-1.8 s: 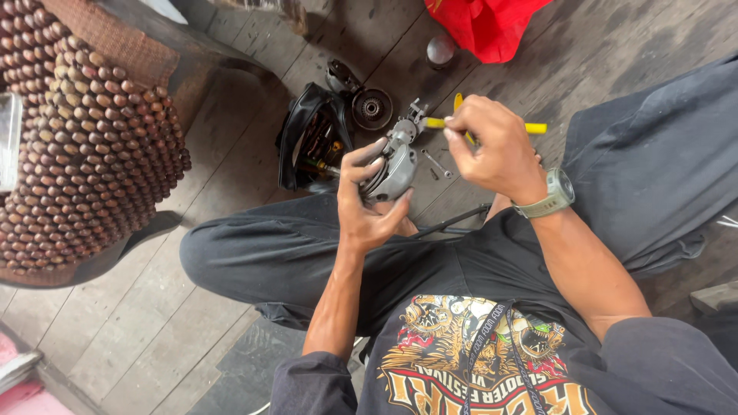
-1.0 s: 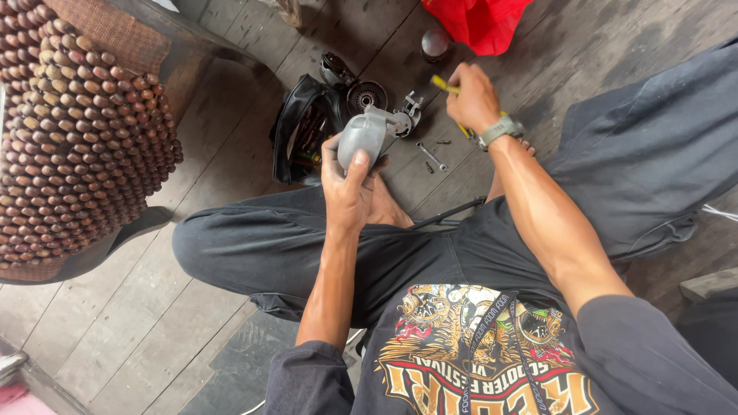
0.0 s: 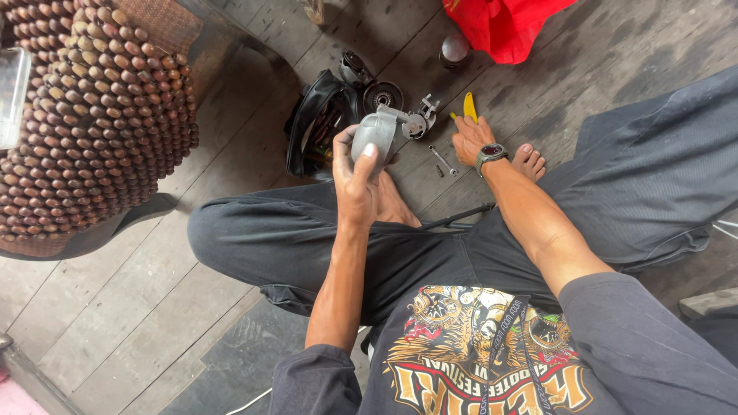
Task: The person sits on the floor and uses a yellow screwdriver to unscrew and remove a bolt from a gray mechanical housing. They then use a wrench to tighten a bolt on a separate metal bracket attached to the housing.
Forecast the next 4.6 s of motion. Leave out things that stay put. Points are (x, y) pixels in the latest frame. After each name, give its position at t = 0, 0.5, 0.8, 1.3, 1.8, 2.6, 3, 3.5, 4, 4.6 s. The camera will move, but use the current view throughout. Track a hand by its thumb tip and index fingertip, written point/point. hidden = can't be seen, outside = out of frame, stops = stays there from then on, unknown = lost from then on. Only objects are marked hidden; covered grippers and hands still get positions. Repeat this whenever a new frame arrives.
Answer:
gray mechanical housing: (375, 139) (405, 174) (432, 177) (435, 178) (418, 165) (414, 163) (416, 164) (395, 149) (386, 147) (397, 148)
small silver wrench: (443, 160) (443, 160) (443, 160) (443, 160) (443, 160) (443, 160) (443, 160) (443, 160) (440, 155) (495, 62)
small metal bolt: hidden (438, 108) (438, 141) (436, 149) (458, 134) (450, 143) (445, 145) (416, 115) (392, 99) (396, 114)
left hand: (374, 147)/(364, 127) (390, 143)/(395, 130) (433, 155)/(432, 136) (432, 158)/(431, 144) (390, 138)/(407, 143) (385, 140)/(399, 150) (391, 142)/(400, 152) (369, 133)/(398, 129) (357, 138)/(377, 130) (423, 156)/(392, 121)
right hand: (459, 150)/(464, 141) (447, 112)/(446, 103) (455, 140)/(448, 137) (446, 149)/(440, 145) (469, 135)/(472, 126) (456, 144)/(456, 136) (455, 136)/(455, 147) (451, 106)/(465, 117) (444, 162)/(450, 159) (474, 78)/(481, 66)

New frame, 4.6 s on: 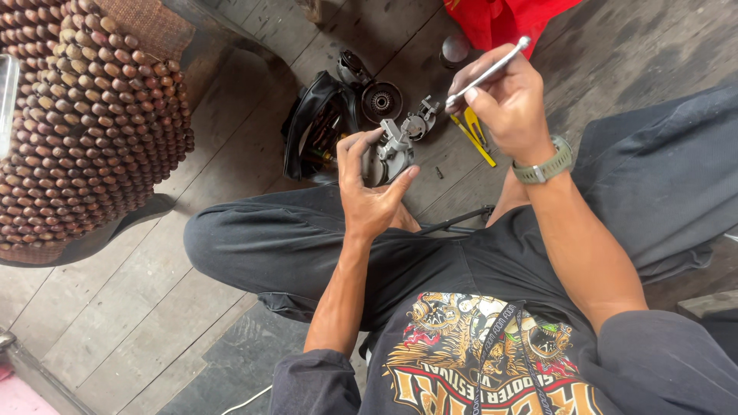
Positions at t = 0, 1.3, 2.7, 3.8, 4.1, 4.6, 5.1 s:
gray mechanical housing: (387, 159) (392, 159) (400, 159) (398, 162) (408, 168) (397, 163) (387, 158)
small silver wrench: (488, 73) (455, 123) (442, 108) (470, 121) (461, 117) (457, 109) (452, 103)
small metal bolt: (386, 124) (407, 125) (429, 145) (428, 141) (441, 154) (422, 138) (401, 123)
left hand: (414, 167)/(383, 132) (427, 169)/(384, 129) (422, 170)/(401, 140) (417, 167)/(402, 138) (426, 174)/(415, 146) (424, 169)/(395, 136) (419, 161)/(378, 129)
right hand: (467, 88)/(474, 76) (428, 127)/(438, 122) (434, 116)/(431, 70) (446, 121)/(439, 106) (436, 121)/(435, 96) (451, 85)/(445, 100) (456, 90)/(441, 102)

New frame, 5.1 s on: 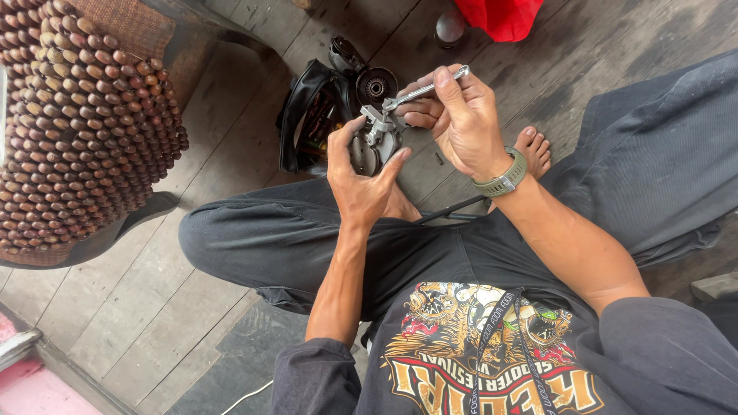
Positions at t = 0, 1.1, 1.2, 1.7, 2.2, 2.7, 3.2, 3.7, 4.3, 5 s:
gray mechanical housing: (374, 148) (401, 157) (402, 156) (379, 149) (380, 151) (395, 156) (381, 151) (376, 149) (400, 157) (386, 151)
small silver wrench: (426, 89) (440, 100) (441, 99) (428, 93) (421, 115) (439, 94) (422, 91) (428, 106) (441, 100) (430, 98)
small metal bolt: (386, 111) (432, 144) (434, 145) (392, 113) (402, 124) (425, 137) (395, 114) (395, 117) (430, 146) (401, 117)
left hand: (407, 150)/(363, 119) (415, 162)/(402, 136) (415, 165)/(396, 125) (413, 152)/(360, 110) (409, 151)/(371, 113) (424, 162)/(394, 122) (414, 152)/(364, 113) (408, 149)/(363, 113) (415, 165)/(404, 127) (416, 154)/(373, 117)
right hand: (441, 73)/(427, 86) (427, 85)/(424, 92) (430, 75)/(431, 90) (438, 88)/(425, 83) (413, 117)/(405, 106) (422, 85)/(434, 87) (432, 75)/(425, 83) (418, 106)/(436, 103) (424, 90)/(424, 90) (436, 83)/(422, 83)

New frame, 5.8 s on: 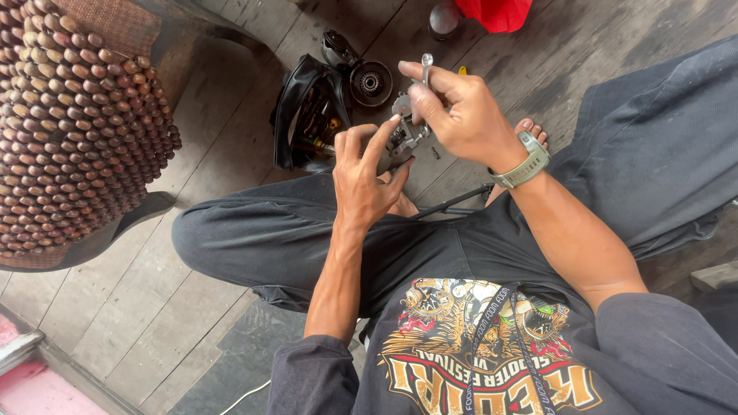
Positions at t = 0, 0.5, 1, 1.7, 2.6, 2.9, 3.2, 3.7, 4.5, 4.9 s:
gray mechanical housing: (392, 150) (389, 150) (372, 141) (385, 148) (375, 145) (371, 142) (381, 146) (399, 155) (371, 144) (375, 145)
small silver wrench: (426, 96) (428, 89) (414, 87) (408, 105) (417, 90) (419, 93) (413, 109) (430, 94) (416, 92) (405, 117)
small metal bolt: (420, 136) (413, 126) (375, 105) hidden (388, 112) (386, 113) (401, 126) (426, 143) (381, 114) (405, 130)
left hand: (407, 159)/(396, 120) (417, 156)/(384, 112) (401, 142)/(351, 106) (403, 155)/(385, 115) (408, 146)/(362, 106) (401, 142)/(357, 107) (404, 150)/(376, 110) (419, 159)/(404, 121) (405, 145)/(356, 112) (402, 147)/(369, 109)
right hand: (416, 92)/(399, 67) (419, 72)/(416, 83) (417, 79)/(407, 84) (394, 114)/(405, 102) (426, 70)/(420, 79) (415, 89)/(423, 87) (405, 109)/(399, 92) (410, 82)/(419, 86) (423, 74)/(421, 77) (399, 119)/(391, 110)

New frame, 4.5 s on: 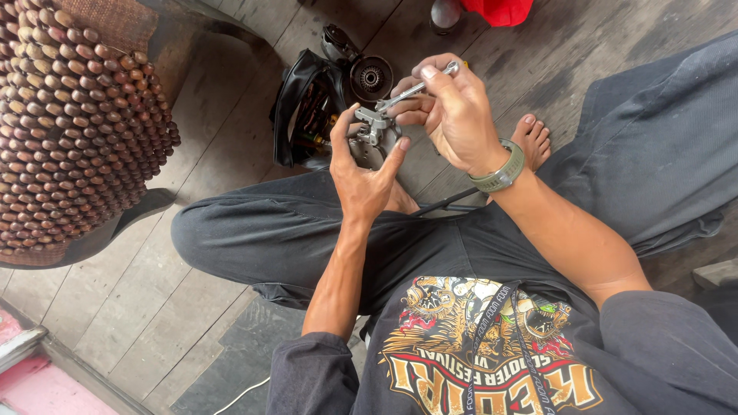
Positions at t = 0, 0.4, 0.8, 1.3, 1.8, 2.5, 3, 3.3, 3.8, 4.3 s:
gray mechanical housing: (371, 141) (375, 142) (400, 152) (386, 147) (371, 141) (400, 152) (383, 145) (373, 139) (388, 146) (400, 153)
small silver wrench: (416, 88) (405, 113) (430, 94) (418, 96) (416, 95) (422, 95) (415, 89) (416, 87) (415, 113) (432, 98)
small metal bolt: (381, 110) (405, 126) (428, 142) (404, 119) (386, 112) (428, 140) (396, 115) (376, 107) (403, 125) (427, 142)
left hand: (406, 142)/(356, 108) (402, 143)/(368, 105) (419, 158)/(406, 120) (418, 149)/(378, 111) (401, 140)/(357, 105) (418, 157)/(405, 119) (415, 149)/(368, 109) (403, 141)/(353, 109) (406, 150)/(384, 111) (417, 158)/(406, 121)
right hand: (424, 69)/(422, 72) (399, 115)/(391, 106) (406, 90)/(412, 84) (416, 71)/(416, 81) (411, 93)/(406, 87) (413, 73)/(394, 76) (418, 69)/(420, 78) (420, 75)/(434, 84) (400, 118)/(409, 112) (420, 93)/(401, 82)

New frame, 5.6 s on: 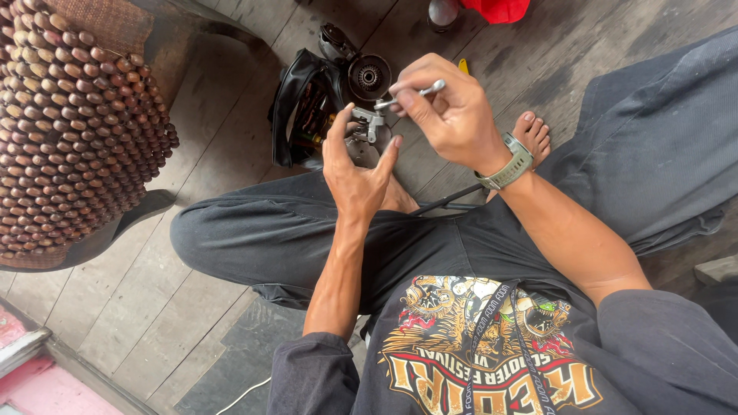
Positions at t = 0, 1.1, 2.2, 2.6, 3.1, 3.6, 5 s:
gray mechanical housing: (366, 139) (381, 145) (400, 154) (382, 146) (367, 140) (397, 150) (374, 142)
small silver wrench: (409, 96) (412, 96) (423, 94) (418, 89) (410, 88) (413, 96) (397, 120)
small metal bolt: (378, 110) (397, 116) (425, 141) (401, 121) (375, 109) (419, 139) hidden
left hand: (398, 139)/(351, 107) (414, 149)/(369, 111) (419, 156)/(402, 122) (412, 150)/(373, 111) (396, 140)/(351, 107) (415, 157)/(400, 118) (400, 140)/(363, 109)
right hand: (401, 92)/(395, 93) (412, 77)/(415, 80) (404, 92)/(404, 85) (408, 71)/(415, 82) (410, 81)/(414, 81) (394, 104)/(417, 93) (386, 126)/(392, 112)

